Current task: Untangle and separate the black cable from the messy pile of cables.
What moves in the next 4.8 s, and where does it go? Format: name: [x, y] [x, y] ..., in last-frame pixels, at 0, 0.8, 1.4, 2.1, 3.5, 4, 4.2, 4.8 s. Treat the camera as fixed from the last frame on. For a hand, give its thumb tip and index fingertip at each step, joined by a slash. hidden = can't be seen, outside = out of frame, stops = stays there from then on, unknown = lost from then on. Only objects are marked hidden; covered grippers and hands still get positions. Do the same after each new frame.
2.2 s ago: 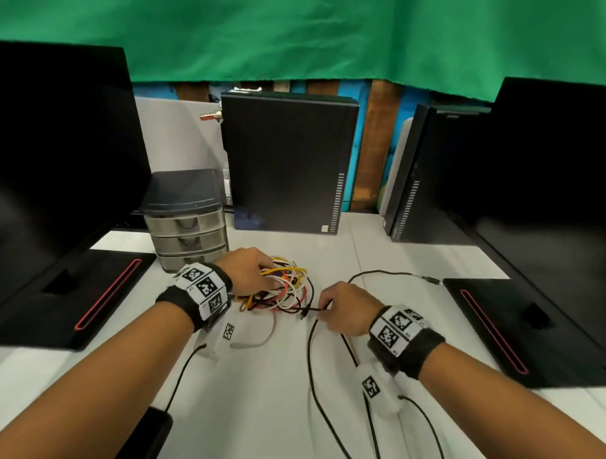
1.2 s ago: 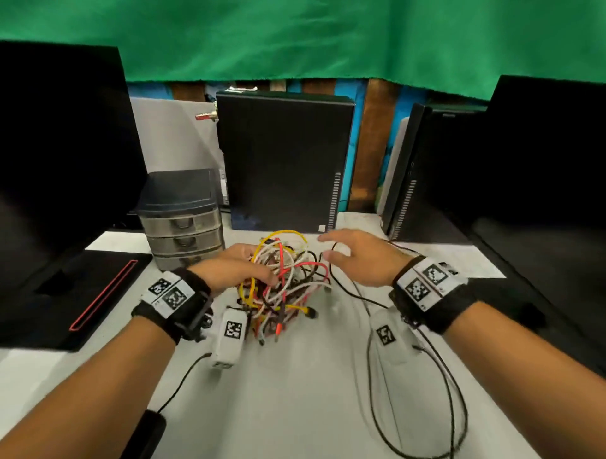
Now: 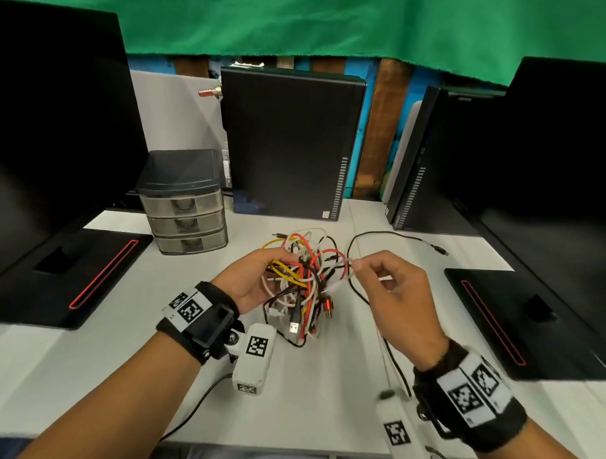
tangled pile of cables: [301, 286] [334, 290] [318, 278] [308, 309] [306, 278] [305, 266] [301, 265] [324, 271]
black cable: [360, 293] [360, 293] [360, 293] [319, 251] [323, 191] [331, 229] [280, 217] [305, 153]
yellow cable: [287, 273] [348, 268] [320, 273] [325, 288] [309, 266] [311, 279] [308, 278] [333, 278]
left hand: [299, 261]/[303, 263] [338, 310]/[344, 263] [326, 227]/[336, 225] [301, 272]/[308, 273] [341, 144]/[343, 113] [319, 177]/[313, 200] [332, 129]/[329, 146] [333, 233]/[330, 237]
right hand: [355, 261]/[352, 273] [355, 308]/[352, 310] [327, 249]/[327, 259] [319, 235]/[314, 250] [306, 186]/[312, 213] [308, 169]/[315, 150] [300, 218]/[316, 235] [335, 25]/[323, 70]

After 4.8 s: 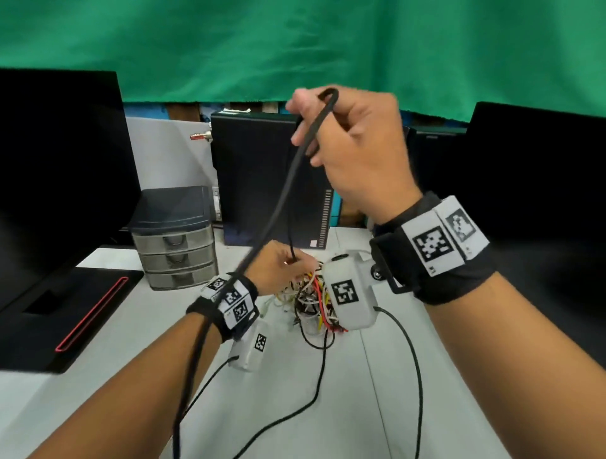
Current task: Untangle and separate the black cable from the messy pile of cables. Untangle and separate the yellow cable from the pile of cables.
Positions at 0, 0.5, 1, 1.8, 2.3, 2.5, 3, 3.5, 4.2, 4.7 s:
tangled pile of cables: [311, 301] [305, 292] [317, 297] [252, 281] [289, 267] [290, 274] [298, 276] [319, 310] [315, 302] [323, 325]
black cable: [282, 203] [301, 113] [302, 93] [387, 197] [327, 302] [342, 330] [407, 292] stops
yellow cable: [320, 308] [285, 265] [317, 292] [209, 272] [290, 256] [286, 306] [292, 274] [319, 312] [311, 309] [318, 321]
left hand: [318, 264]/[316, 268] [273, 8]/[289, 38] [321, 208]/[326, 226] [255, 296]/[263, 283] [288, 262]/[287, 255] [289, 265]/[288, 257] [294, 275]/[296, 260] [282, 280]/[269, 284] [315, 316]/[302, 304] [328, 354]/[314, 310]
right hand: [306, 95]/[298, 128] [299, 255]/[308, 277] [297, 99]/[309, 135] [436, 232]/[424, 253] [324, 257]/[325, 273] [326, 299]/[327, 316] [332, 272]/[336, 250] [349, 318]/[347, 331] [366, 310]/[362, 306] [333, 357]/[337, 358]

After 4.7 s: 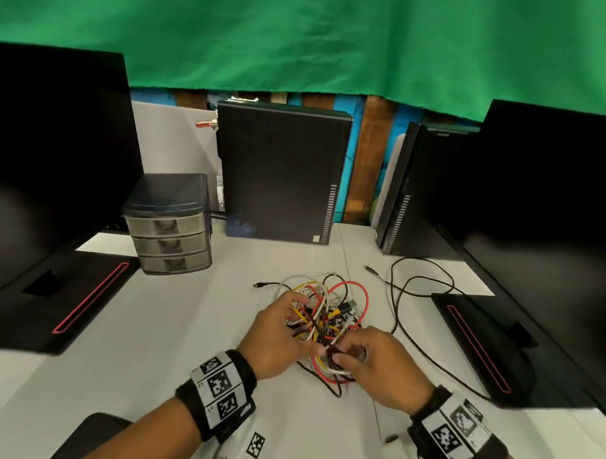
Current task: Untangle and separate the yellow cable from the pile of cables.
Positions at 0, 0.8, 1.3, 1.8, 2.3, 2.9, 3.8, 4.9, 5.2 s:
tangled pile of cables: [322, 322] [335, 307] [337, 317] [328, 344] [329, 339] [333, 353] [313, 341] [318, 347] [312, 341]
black cable: [407, 295] [420, 287] [413, 298] [326, 274] [335, 280] [299, 277] [282, 246] [182, 279] [221, 226]
yellow cable: [317, 317] [324, 358] stops
left hand: [326, 351]/[314, 305] [357, 340]/[347, 347] [348, 301]/[354, 326] [350, 297]/[355, 314] [322, 256]/[325, 269] [343, 307]/[348, 314] [231, 188]/[247, 199] [322, 292]/[325, 292] [191, 199]/[195, 196]
right hand: [331, 354]/[334, 355] [349, 320]/[347, 328] [347, 342]/[347, 344] [349, 329]/[344, 338] [351, 338]/[360, 357] [348, 337]/[347, 353] [349, 353]/[349, 353] [350, 345]/[353, 348] [358, 350]/[354, 354]

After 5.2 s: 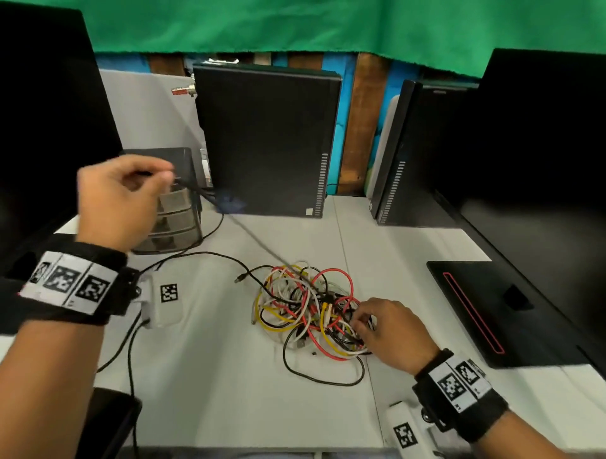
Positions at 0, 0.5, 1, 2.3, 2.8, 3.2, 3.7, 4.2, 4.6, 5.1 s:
tangled pile of cables: [305, 312] [318, 321] [322, 320] [311, 319] [320, 325] [311, 329] [302, 309] [295, 295] [276, 285] [236, 264]
black cable: [204, 199] [169, 301] [169, 301] [169, 301] [169, 301] [169, 301] [169, 301] [169, 301] [347, 308] [354, 290]
yellow cable: [298, 324] [298, 324] [298, 324] [283, 284] [303, 323] [294, 334] [283, 326] [282, 321] [271, 303] [230, 284]
left hand: [168, 170]/[170, 166] [320, 275]/[338, 270] [326, 292]/[330, 293] [319, 376]/[319, 277] [326, 327]/[306, 296] [297, 311]/[295, 295] [306, 290]/[294, 279] [287, 279]/[281, 274] [262, 263]/[252, 260] [220, 248]/[216, 242]
right hand: [352, 319]/[348, 323] [338, 326]/[342, 327] [340, 330]/[339, 307] [312, 371]/[298, 326] [346, 326]/[347, 324] [345, 331]/[341, 323] [352, 321]/[335, 282] [332, 338]/[326, 297] [374, 290]/[372, 288] [443, 261]/[436, 274]

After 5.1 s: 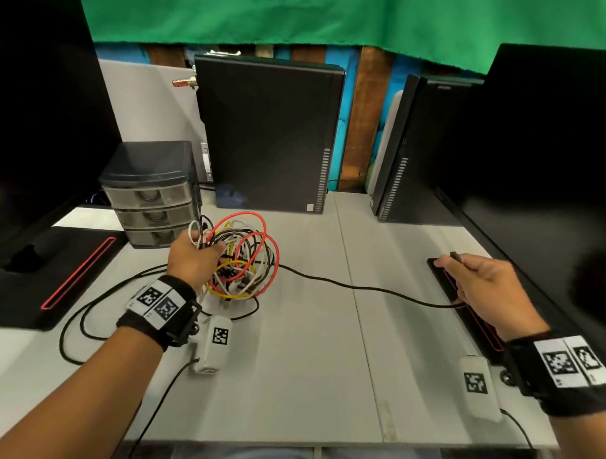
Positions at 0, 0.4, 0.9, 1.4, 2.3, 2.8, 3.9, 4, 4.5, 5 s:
tangled pile of cables: [237, 259] [294, 278] [298, 288] [336, 279] [393, 288] [392, 278] [251, 279] [252, 278] [258, 272] [261, 251]
black cable: [355, 287] [152, 298] [153, 306] [209, 251] [323, 239] [401, 188] [452, 191] [420, 225] [392, 322] [392, 322]
yellow cable: [231, 279] [285, 296] [272, 309] [311, 285] [388, 288] [350, 246] [271, 258] [271, 256] [277, 259] [291, 232]
left hand: [221, 244]/[216, 237] [289, 247]/[273, 254] [275, 282]/[275, 277] [207, 209]/[212, 215] [378, 114]/[378, 108] [418, 317]/[405, 286] [243, 283]/[215, 281] [240, 279]/[223, 272] [275, 299]/[256, 248] [255, 262]/[258, 251]
right hand: [444, 258]/[438, 272] [313, 305]/[324, 258] [268, 331]/[279, 273] [327, 318]/[335, 259] [317, 161]/[307, 173] [387, 121]/[394, 151] [468, 70]/[470, 91] [407, 162]/[423, 182] [369, 335]/[390, 316] [331, 304]/[325, 293]

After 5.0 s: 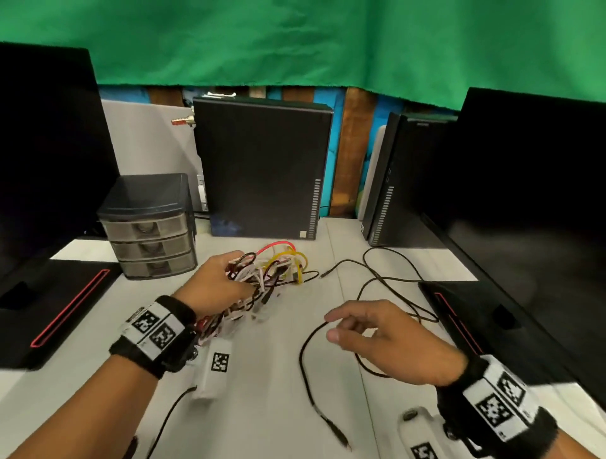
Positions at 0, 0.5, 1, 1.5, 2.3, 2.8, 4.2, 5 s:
tangled pile of cables: [258, 281] [300, 319] [292, 321] [286, 301] [310, 334] [312, 327] [277, 309] [302, 323]
yellow cable: [286, 261] [344, 275] [341, 283] [377, 304] [380, 340] [389, 322] [363, 304] [375, 286]
left hand: [251, 291]/[254, 280] [283, 321]/[303, 295] [288, 296]/[292, 292] [282, 273]/[287, 266] [325, 310]/[319, 295] [317, 311]/[321, 294] [274, 283]/[279, 281] [287, 299]/[292, 294]
right hand: [326, 332]/[320, 321] [359, 289]/[362, 291] [357, 297]/[351, 293] [407, 257]/[387, 282] [367, 288]/[364, 258] [394, 267]/[394, 278] [387, 293]/[383, 304] [414, 262]/[388, 269]

